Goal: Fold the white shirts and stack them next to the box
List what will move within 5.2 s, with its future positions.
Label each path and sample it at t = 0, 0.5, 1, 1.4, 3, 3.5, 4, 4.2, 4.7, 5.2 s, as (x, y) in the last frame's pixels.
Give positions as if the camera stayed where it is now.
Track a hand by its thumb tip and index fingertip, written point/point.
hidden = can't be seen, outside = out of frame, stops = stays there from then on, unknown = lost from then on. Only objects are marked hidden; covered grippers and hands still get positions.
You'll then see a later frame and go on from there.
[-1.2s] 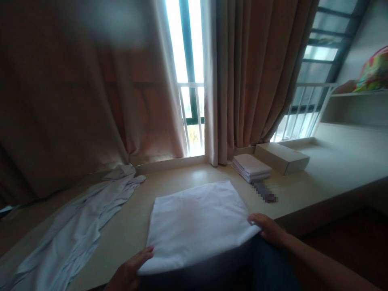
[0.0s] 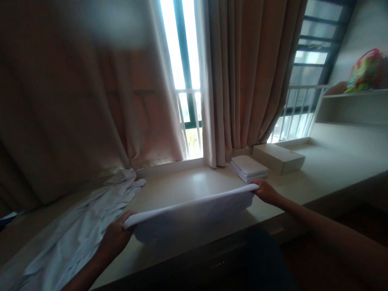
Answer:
white shirt: (194, 217) (189, 211) (189, 214) (191, 207) (197, 213) (196, 213) (196, 212) (195, 216) (195, 213) (196, 212)
left hand: (138, 222)/(139, 216) (122, 207)/(124, 199) (133, 198)/(132, 195) (151, 185)/(150, 185) (159, 200)/(156, 206) unknown
right hand: (252, 191)/(249, 190) (252, 174)/(251, 174) (244, 169)/(243, 170) (230, 167)/(230, 168) (228, 186)/(230, 183) (236, 195)/(237, 197) (236, 195)/(238, 197) (236, 196)/(238, 198) (227, 216)/(226, 213) (223, 219)/(221, 220)

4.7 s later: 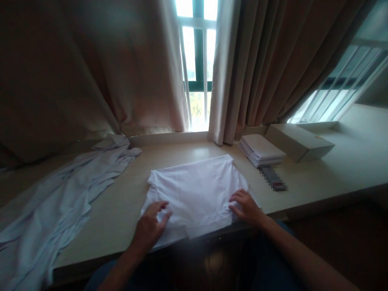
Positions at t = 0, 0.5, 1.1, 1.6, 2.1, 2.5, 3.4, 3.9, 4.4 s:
left hand: (170, 216)/(169, 206) (195, 217)/(194, 219) (195, 216)/(193, 218) (196, 240)/(199, 227) (183, 232)/(187, 215) (192, 225)/(195, 212) unknown
right hand: (233, 205)/(232, 201) (227, 207)/(224, 208) (227, 205)/(222, 205) (226, 219)/(225, 210) (236, 220)/(231, 206) (227, 208)/(226, 203) (225, 161)/(228, 160) (225, 157)/(227, 157) (228, 158)/(230, 158)

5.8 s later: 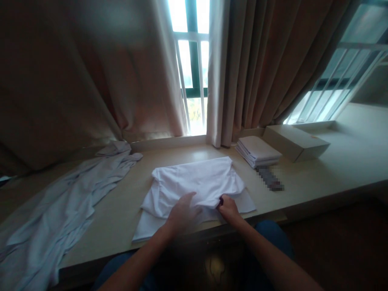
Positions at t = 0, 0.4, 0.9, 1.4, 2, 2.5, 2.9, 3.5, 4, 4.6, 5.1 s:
white shirt: (194, 192) (193, 191) (195, 191) (195, 192) (195, 191) (195, 193) (194, 193) (191, 195) (190, 195) (188, 201) (188, 201)
left hand: (198, 209)/(196, 196) (214, 213)/(212, 200) (208, 189)/(205, 192) (209, 187)/(206, 189) (210, 188)/(207, 188) (212, 190)/(209, 191) (198, 202)/(198, 198) (184, 223)/(184, 221) (182, 223)/(181, 223) (195, 222)/(195, 206) (189, 230)/(189, 214)
right hand: (218, 204)/(218, 204) (217, 202)/(216, 203) (212, 215)/(210, 214) (203, 214)/(196, 205) (202, 220)/(205, 216) (199, 225)/(199, 224) (225, 216)/(223, 216) (221, 216)/(219, 211) (224, 208)/(224, 207) (214, 216)/(214, 200) (216, 226)/(214, 209)

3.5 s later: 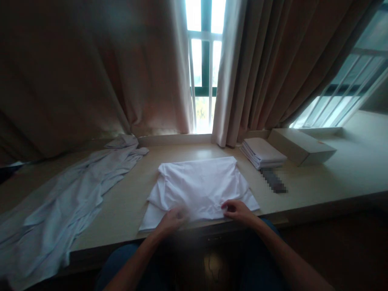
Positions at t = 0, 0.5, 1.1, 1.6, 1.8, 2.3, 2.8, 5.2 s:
white shirt: (199, 190) (198, 190) (196, 195) (196, 195) (196, 195) (194, 198) (193, 198) (216, 181)
left hand: (189, 217)/(188, 215) (187, 217)/(185, 217) (199, 217)/(200, 202) (194, 224)/(194, 209) (165, 208)/(163, 202) (150, 203)/(146, 202) (150, 202)/(146, 196) (202, 163)/(202, 159)
right hand: (225, 213)/(223, 208) (228, 206)/(227, 205) (218, 212)/(218, 198) (220, 222)/(218, 205) (225, 207)/(225, 196) (245, 187)/(247, 185) (245, 186)/(248, 184) (216, 162)/(205, 165)

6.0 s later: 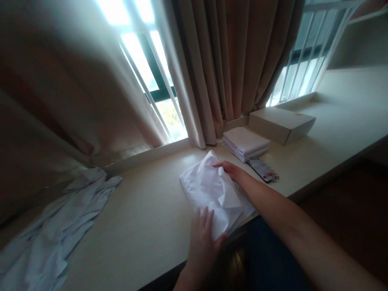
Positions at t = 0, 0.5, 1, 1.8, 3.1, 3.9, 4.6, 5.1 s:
white shirt: (212, 194) (207, 199) (197, 213) (201, 209) (198, 215) (196, 209) (197, 219) (196, 222)
left hand: (223, 236)/(215, 212) (198, 249)/(210, 229) (181, 240)/(181, 222) (179, 179)/(178, 183) (168, 204)/(162, 202) (177, 255)/(178, 239) (166, 272)/(172, 248) (226, 254)/(214, 225)
right hand: (216, 166)/(211, 171) (218, 177)/(214, 177) (209, 183)/(204, 184) (213, 187)/(207, 185) (216, 199)/(208, 196) (212, 202)/(205, 199) (222, 222)/(217, 218) (224, 187)/(226, 188)

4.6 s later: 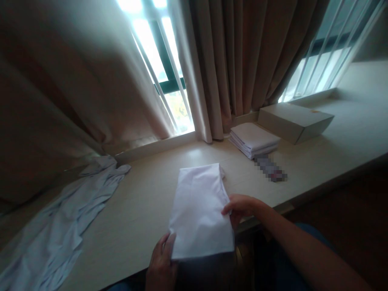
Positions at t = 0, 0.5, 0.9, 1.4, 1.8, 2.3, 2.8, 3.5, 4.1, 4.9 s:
white shirt: (201, 210) (199, 213) (197, 212) (189, 192) (189, 180) (187, 183) (186, 184) (184, 187) (179, 198) (186, 198)
left hand: (169, 256)/(176, 234) (227, 245)/(217, 217) (235, 200)/(225, 186) (201, 210)/(216, 203) (197, 213)/(201, 203) (211, 206)/(208, 197) (199, 208)/(199, 203) (181, 220)/(182, 215) (198, 227)/(199, 213) (215, 233)/(221, 218)
right hand: (225, 215)/(221, 211) (228, 182)/(231, 182) (225, 180)/(226, 179) (225, 180)/(229, 171) (218, 188)/(220, 181) (209, 206)/(209, 208) (229, 188)/(223, 179) (225, 195)/(223, 195) (210, 209)/(214, 207) (210, 195)/(209, 191)

